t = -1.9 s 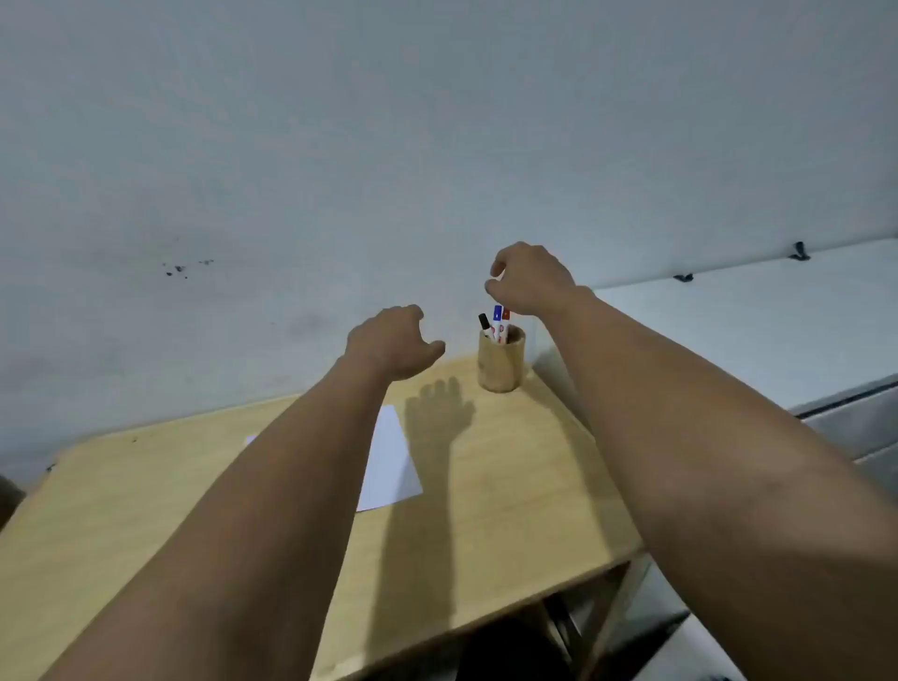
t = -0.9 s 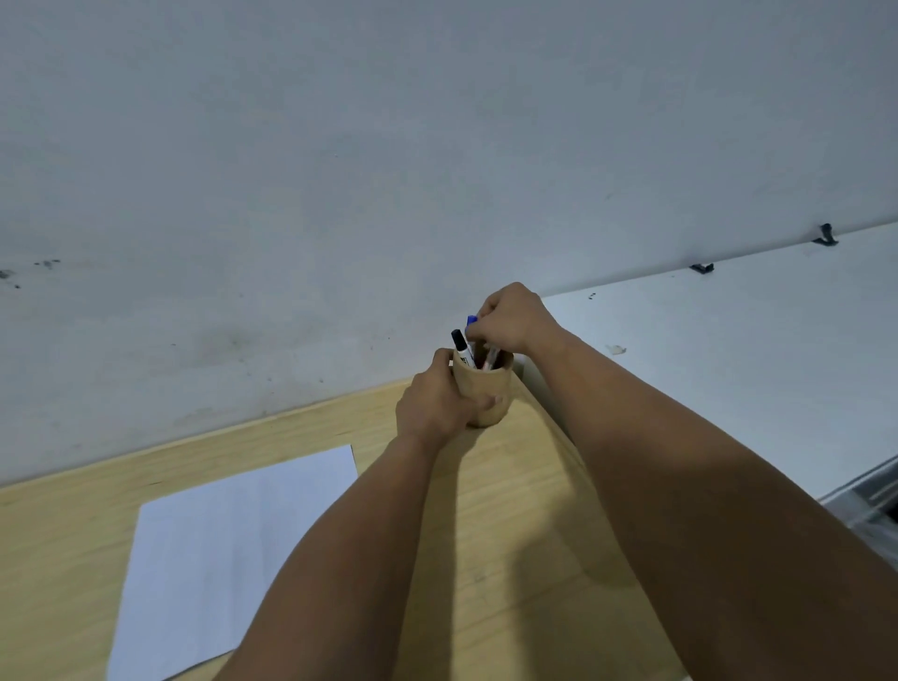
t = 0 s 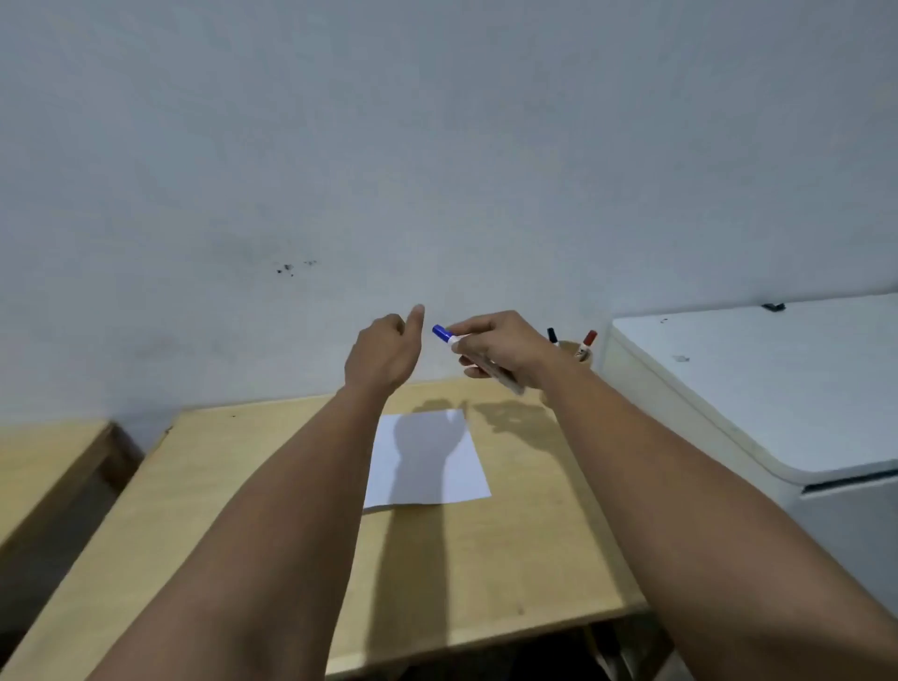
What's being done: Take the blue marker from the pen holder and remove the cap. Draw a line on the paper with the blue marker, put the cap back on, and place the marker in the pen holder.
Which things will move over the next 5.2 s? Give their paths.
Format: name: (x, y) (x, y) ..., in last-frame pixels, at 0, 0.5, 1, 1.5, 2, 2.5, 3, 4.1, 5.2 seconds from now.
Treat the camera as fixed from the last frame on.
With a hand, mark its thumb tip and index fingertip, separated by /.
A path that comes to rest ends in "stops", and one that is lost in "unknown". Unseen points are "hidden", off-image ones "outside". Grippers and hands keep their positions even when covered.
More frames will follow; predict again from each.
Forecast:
blue marker: (480, 361) (349, 403) (385, 392) (401, 363) (411, 376) (368, 400) (362, 415) (364, 410) (371, 424)
blue marker cap: (441, 333) (307, 376) hidden hidden hidden (283, 445) (283, 445) (283, 445) (305, 418)
left hand: (415, 302)/(409, 349) (304, 350)/(301, 391) (265, 367)/(250, 399) (300, 438)/(279, 441) (325, 460)/(325, 445) (347, 501)/(349, 464) (331, 487)/(328, 467) (334, 490)/(326, 458) (301, 413)/(305, 416)
right hand: (453, 348)/(447, 339) (320, 396)/(321, 395) (378, 393)/(384, 383) (395, 385)/(384, 368) (397, 369)/(386, 376) (337, 390)/(339, 411) (336, 414)/(342, 430) (330, 403)/(341, 417) (379, 433)/(372, 421)

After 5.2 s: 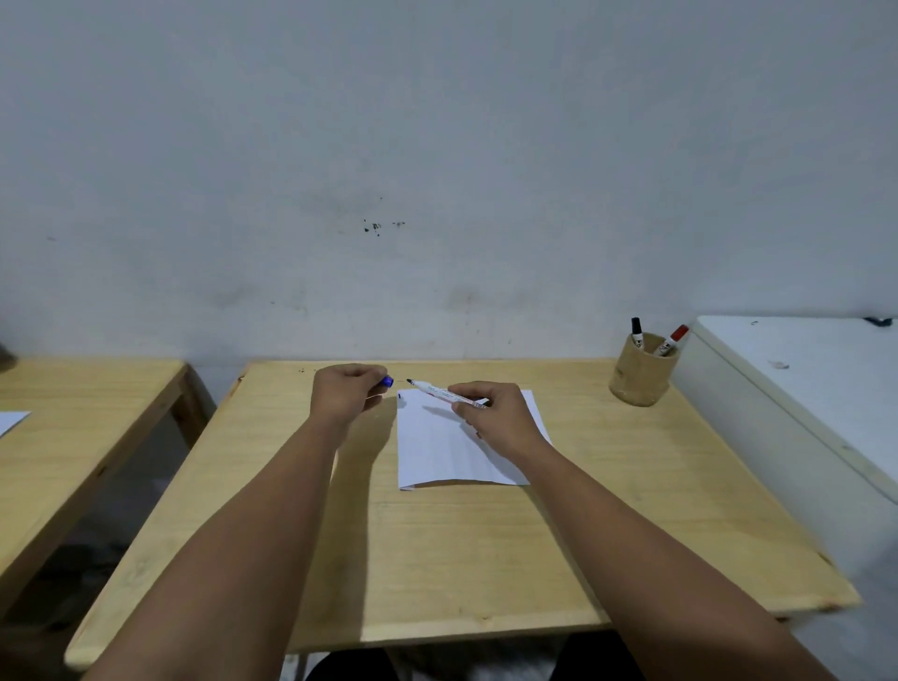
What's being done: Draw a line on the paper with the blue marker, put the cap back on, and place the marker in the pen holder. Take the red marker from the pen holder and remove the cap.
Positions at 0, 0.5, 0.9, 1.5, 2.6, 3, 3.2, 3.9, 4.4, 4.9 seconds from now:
blue marker: (448, 395) (455, 384) (492, 364) (691, 291) (645, 340) stops
blue marker cap: (386, 381) (414, 368) (460, 345) (708, 265) (650, 327) stops
red marker: (668, 344) (668, 344) (668, 344) (668, 344) (684, 303) (628, 291) (522, 322) (465, 352) (491, 338) (447, 359)
red marker cap: (679, 333) (679, 333) (679, 333) (679, 333) (713, 278) (615, 239) (497, 297) hidden hidden (354, 407)
left hand: (382, 375)/(385, 379) (410, 363)/(413, 365) (457, 342)/(462, 344) (641, 352)/(610, 311) (650, 368)/(621, 326) (550, 284)/(551, 295) (474, 262)/(475, 301) (363, 358)/(346, 376) (370, 400)/(346, 399) (411, 452)/(399, 425)
right hand: (457, 405)/(450, 392) (467, 395)/(459, 383) (496, 376)/(490, 367) (681, 303)/(684, 297) (690, 288)/(706, 273) (605, 248)/(596, 250) (514, 309)/(496, 307) (456, 333)/(451, 329) (475, 319)/(461, 330) (420, 351)/(417, 363)

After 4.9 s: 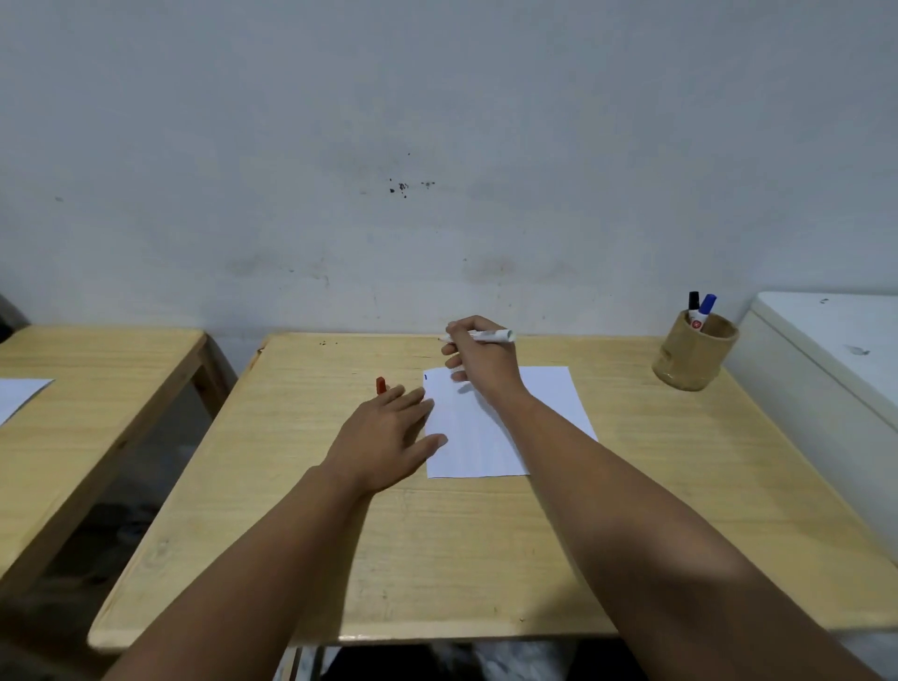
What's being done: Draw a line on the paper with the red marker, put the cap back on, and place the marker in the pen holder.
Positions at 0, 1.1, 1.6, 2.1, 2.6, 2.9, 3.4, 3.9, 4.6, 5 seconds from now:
red marker: (480, 336) (464, 365) (467, 361) (509, 323) (485, 375) (488, 366) (514, 362) (628, 317) (732, 318) (724, 322)
red marker cap: (380, 385) (380, 385) (380, 385) (390, 383) (401, 381) (431, 346) (473, 344) (617, 291) hidden hidden
left hand: (440, 435)/(427, 405) (438, 438)/(417, 392) (439, 439)/(418, 394) (435, 417)/(412, 391) (394, 372)/(399, 373) (423, 339)/(428, 341) (464, 334)/(468, 338) (610, 271)/(613, 286) (724, 363)/(679, 309) (729, 359)/(689, 323)
right hand: (450, 326)/(446, 340) (437, 361)/(441, 379) (436, 358)/(442, 374) (506, 314)/(506, 319) (489, 382)/(489, 368) (500, 378)/(493, 367) (528, 375)/(521, 363) (614, 340)/(614, 323) (716, 297)/(718, 295) (717, 309)/(721, 302)

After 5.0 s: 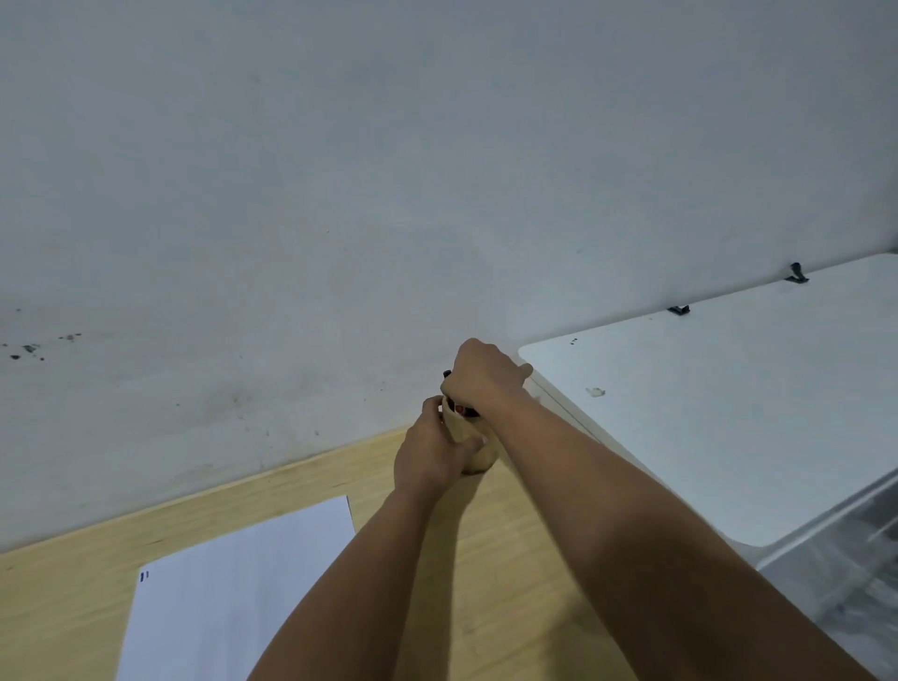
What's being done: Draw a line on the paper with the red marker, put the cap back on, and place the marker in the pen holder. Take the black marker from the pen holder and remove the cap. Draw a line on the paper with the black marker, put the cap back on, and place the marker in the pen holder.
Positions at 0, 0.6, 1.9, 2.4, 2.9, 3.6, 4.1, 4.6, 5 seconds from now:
black marker: (455, 393) (411, 321) (250, 469) (198, 507) (213, 529) (207, 528) (232, 490) (212, 561) (237, 537)
black marker cap: (448, 375) (382, 284) (42, 643) (13, 666) (13, 666) (13, 666) (44, 620) (78, 570) (119, 554)
left hand: (488, 439)/(452, 405) (354, 384)/(352, 377) (62, 629)/(28, 642) outside/(154, 639) outside/(130, 628) outside/(133, 633) (48, 639)/(54, 614) (73, 559)/(89, 560) (117, 534)/(131, 540)
right hand: (468, 387)/(465, 381) (386, 290)/(381, 294) (208, 508)/(202, 485) (136, 513)/(143, 541) (165, 549)/(184, 570) (149, 539)/(157, 561) (214, 489)/(211, 493) (209, 591)/(204, 566) (234, 567)/(226, 544)

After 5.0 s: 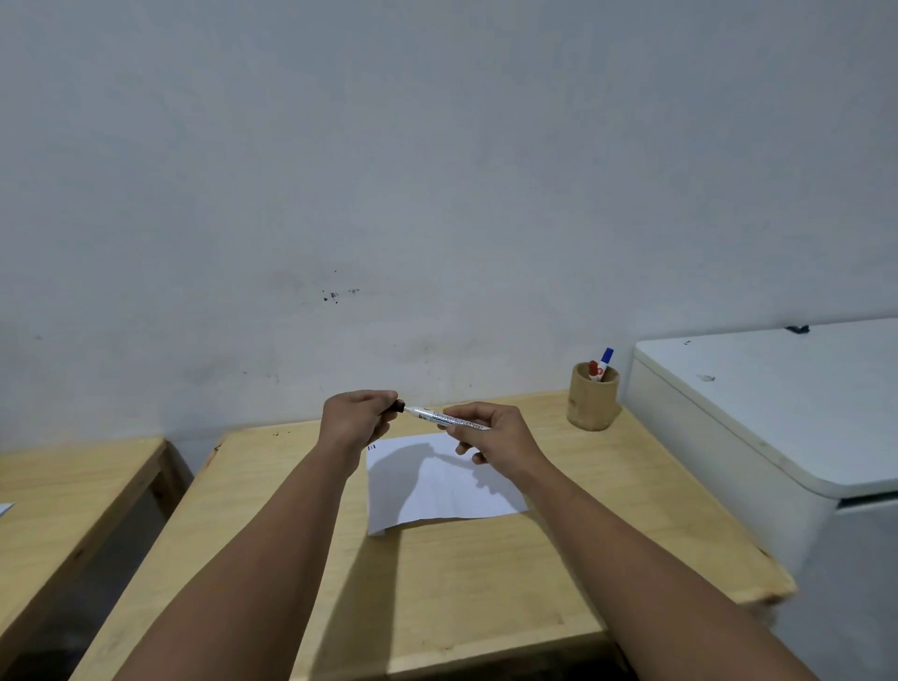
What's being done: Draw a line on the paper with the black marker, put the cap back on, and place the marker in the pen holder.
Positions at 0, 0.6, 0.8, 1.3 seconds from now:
black marker: (446, 420) (489, 406) (524, 364) (595, 339)
black marker cap: (397, 406) (455, 396) (507, 346) (599, 312)
left hand: (392, 398)/(397, 403) (452, 390)/(455, 396) (502, 334)/(510, 345) (597, 400)/(561, 364)
right hand: (452, 430)/(446, 417) (490, 417)/(488, 408) (527, 380)/(524, 370) (593, 350)/(592, 347)

